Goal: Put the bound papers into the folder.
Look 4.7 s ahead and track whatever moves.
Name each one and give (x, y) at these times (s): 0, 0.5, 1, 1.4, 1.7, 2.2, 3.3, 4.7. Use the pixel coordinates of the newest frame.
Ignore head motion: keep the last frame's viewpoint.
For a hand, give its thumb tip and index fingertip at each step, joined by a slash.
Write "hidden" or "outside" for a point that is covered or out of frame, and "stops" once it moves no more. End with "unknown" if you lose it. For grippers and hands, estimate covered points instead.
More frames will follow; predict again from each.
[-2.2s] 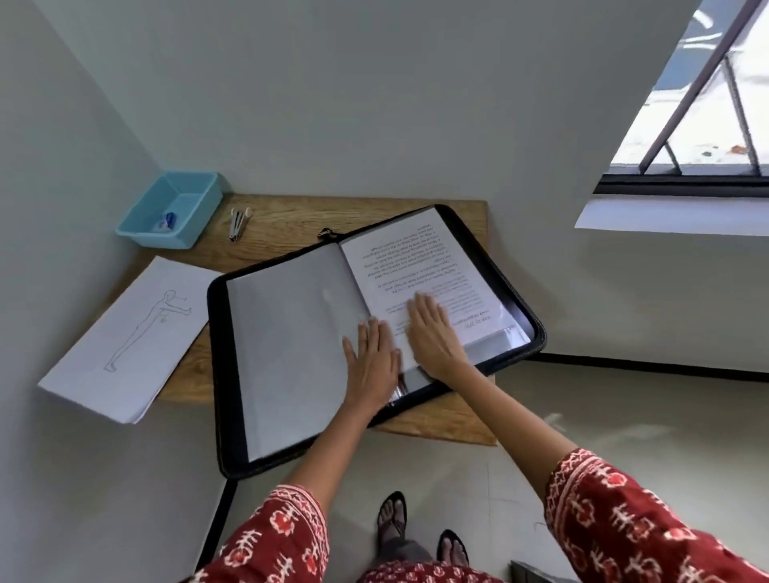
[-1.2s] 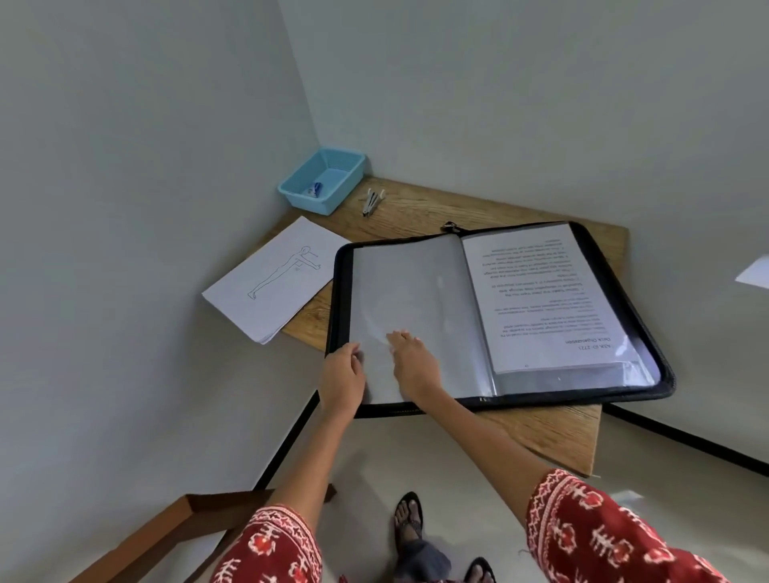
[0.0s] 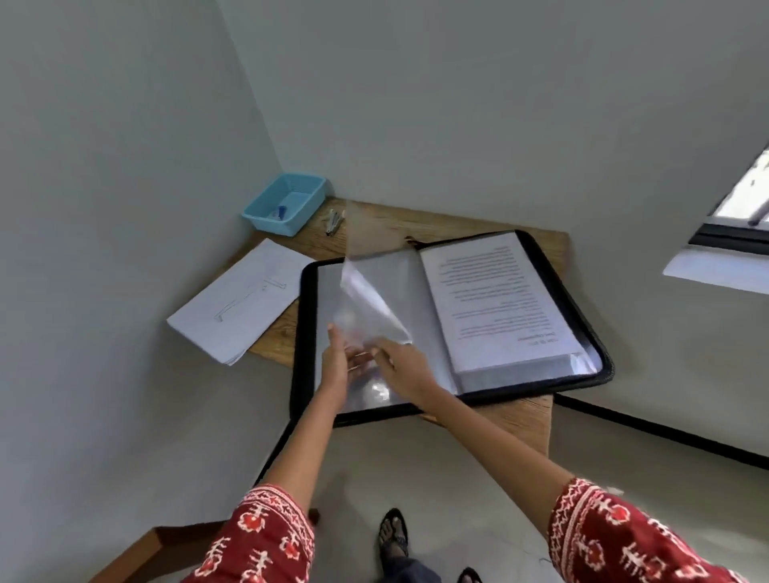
black zippered document folder: (439, 325) (430, 324) (427, 325) (429, 327) (429, 327) (429, 327) (429, 327) (406, 317)
bound white papers with a figure drawing: (243, 298) (243, 298) (236, 283) (207, 260) (215, 254) (306, 301) (438, 323) (497, 389)
left hand: (335, 322)/(366, 336) (260, 351)/(262, 351) (216, 317)/(210, 317) (155, 317)/(136, 301) (152, 326)/(144, 308) (261, 326)/(258, 304) (346, 341)/(346, 317) (372, 377)/(369, 382)
right hand: (379, 352)/(367, 346) (319, 332)/(326, 352) (308, 314)/(308, 331) (307, 287)/(320, 286) (275, 274)/(316, 260) (382, 332)/(374, 325) (469, 349)/(471, 349) (514, 447)/(531, 453)

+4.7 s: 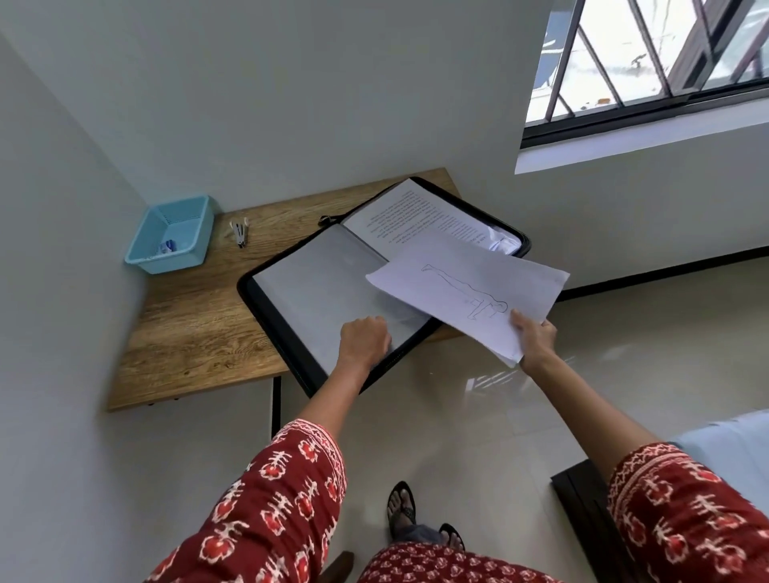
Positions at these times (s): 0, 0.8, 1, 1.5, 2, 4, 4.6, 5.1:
bound white papers with a figure drawing: (469, 291) (472, 285) (470, 285) (485, 291) (471, 349) (465, 351) (461, 370) (463, 364)
left hand: (377, 325)/(374, 333) (364, 322)/(373, 335) (385, 327)/(377, 332) (368, 335)/(370, 331) (351, 345)/(360, 339) (358, 363)/(361, 375) (360, 363)/(367, 358) (345, 345)/(352, 346)
right hand: (509, 315)/(518, 317) (512, 306)/(518, 301) (511, 303)/(516, 300) (536, 319)/(528, 318) (535, 364)/(535, 370) (525, 376)/(524, 375) (377, 415)/(385, 346) (407, 388)/(400, 368)

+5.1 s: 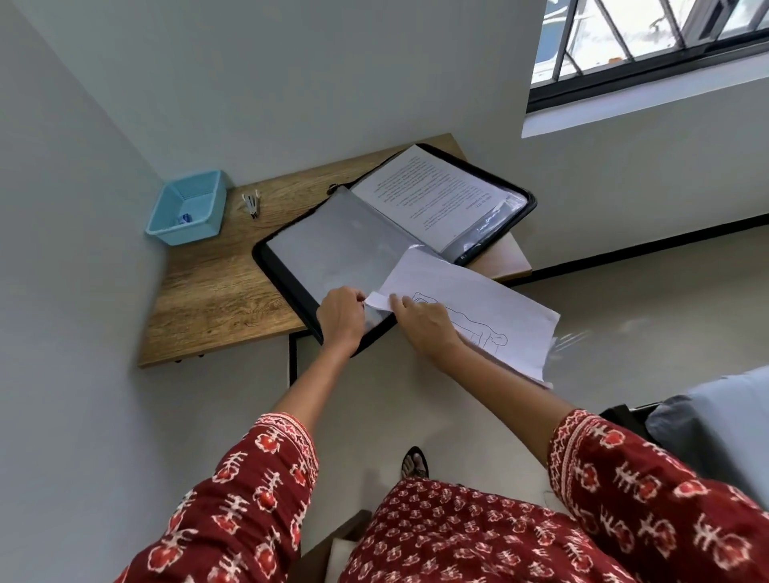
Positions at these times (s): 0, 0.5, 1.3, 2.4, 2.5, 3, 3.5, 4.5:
bound white papers with a figure drawing: (469, 313) (457, 312) (440, 332) (385, 277) (376, 272) (370, 262) (354, 247) (355, 254)
left hand: (355, 297)/(362, 299) (370, 289)/(365, 293) (352, 314)/(355, 309) (349, 317)/(353, 308) (348, 317)/(351, 310) (350, 314)/(355, 315) (360, 310)/(361, 308) (327, 241)/(330, 228)
right hand: (416, 338)/(408, 320) (391, 331)/(390, 318) (479, 292)/(501, 282) (452, 287)/(457, 288) (439, 280)/(447, 282) (420, 288)/(429, 288) (403, 276)/(408, 260) (357, 233)/(366, 217)

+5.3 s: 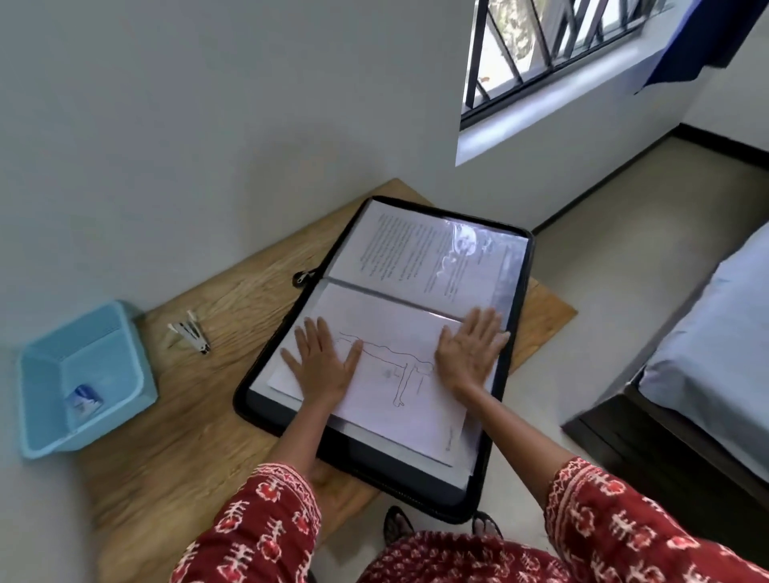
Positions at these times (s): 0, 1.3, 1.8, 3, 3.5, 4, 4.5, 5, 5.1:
black zippered document folder: (396, 325) (418, 324) (414, 346) (394, 323) (469, 356) (445, 350) (399, 325) (406, 307) (402, 303)
bound white papers with a figure drawing: (379, 367) (422, 385) (463, 364) (429, 344) hidden hidden hidden hidden hidden
left hand: (358, 342)/(315, 318) (335, 363)/(297, 353) (282, 424)/(290, 426) (253, 367)/(235, 327) (376, 438)/(387, 407) (478, 376)/(405, 322) (420, 353)/(362, 299) (286, 420)/(277, 388) (285, 419)/(290, 395)
right hand: (447, 325)/(481, 307) (430, 272)/(477, 242) (364, 297)/(384, 245) (494, 241)/(493, 244) (550, 243)/(533, 252) (477, 256)/(466, 253) (385, 259)/(387, 233) (366, 268)/(368, 242) (368, 261)/(372, 237)

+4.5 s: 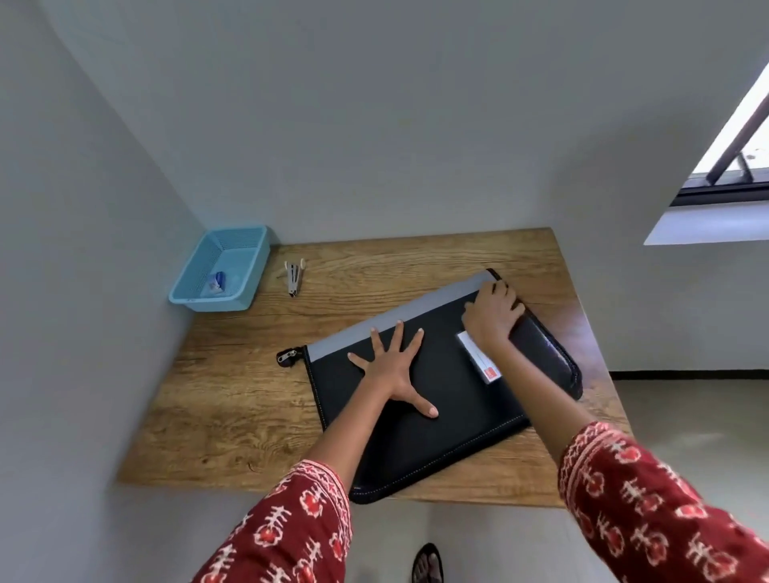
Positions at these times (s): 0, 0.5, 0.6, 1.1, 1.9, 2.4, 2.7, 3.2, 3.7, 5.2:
black zippered document folder: (439, 375) (461, 363) (461, 356) (429, 353) (426, 356) (422, 357) (419, 356) (426, 363) (424, 362) (398, 368)
left hand: (434, 414)/(421, 331) (304, 385)/(315, 357) (303, 385)/(320, 369) (315, 380)/(324, 372) (317, 370)/(330, 371) (316, 369)/(319, 369) (315, 368)/(320, 366) (333, 385)/(360, 357) (320, 377)/(325, 381) (318, 453)/(319, 429)
right hand: (470, 306)/(489, 282) (445, 305)/(468, 281) (453, 299)/(475, 278) (306, 380)/(324, 377) (316, 382)/(324, 374) (333, 378)/(327, 382) (348, 398)/(342, 399) (352, 407)/(351, 408) (382, 431)/(383, 425) (503, 412)/(499, 401)

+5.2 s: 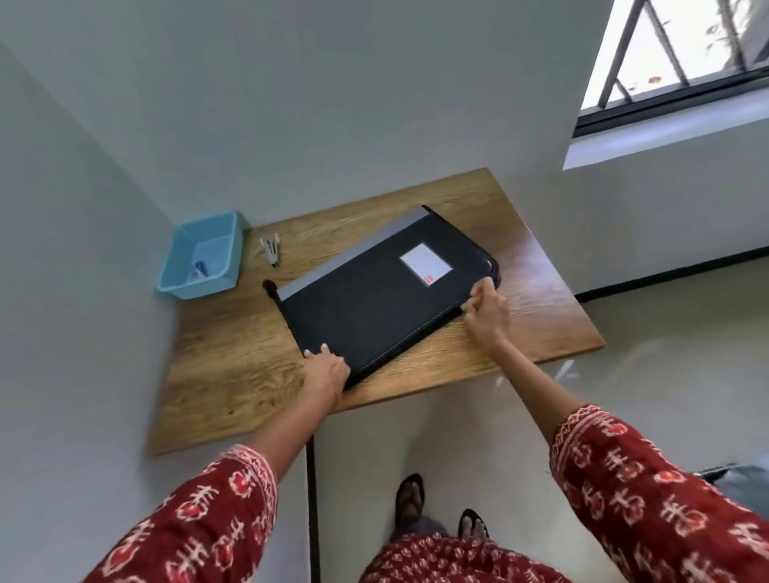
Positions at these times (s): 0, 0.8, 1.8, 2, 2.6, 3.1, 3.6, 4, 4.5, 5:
black zippered document folder: (384, 291) (377, 306) (374, 303) (372, 307) (373, 315) (376, 317) (394, 286) (434, 268) (452, 254) (452, 254)
left hand: (332, 377)/(328, 362) (401, 320)/(408, 313) (445, 299)/(422, 272) (446, 300)/(421, 274) (429, 291)/(418, 260) (335, 300)/(310, 265) (344, 315)/(327, 271) (395, 300)/(370, 257) (291, 300)/(280, 291) (218, 317)/(196, 308)
right hand: (476, 307)/(471, 298) (508, 280)/(506, 271) (477, 259)/(474, 246) (465, 245)/(461, 235) (441, 223)/(441, 214) (393, 319)/(419, 292) (400, 254)/(411, 235) (429, 235)/(443, 211) (318, 247)/(323, 231) (264, 256)/(273, 241)

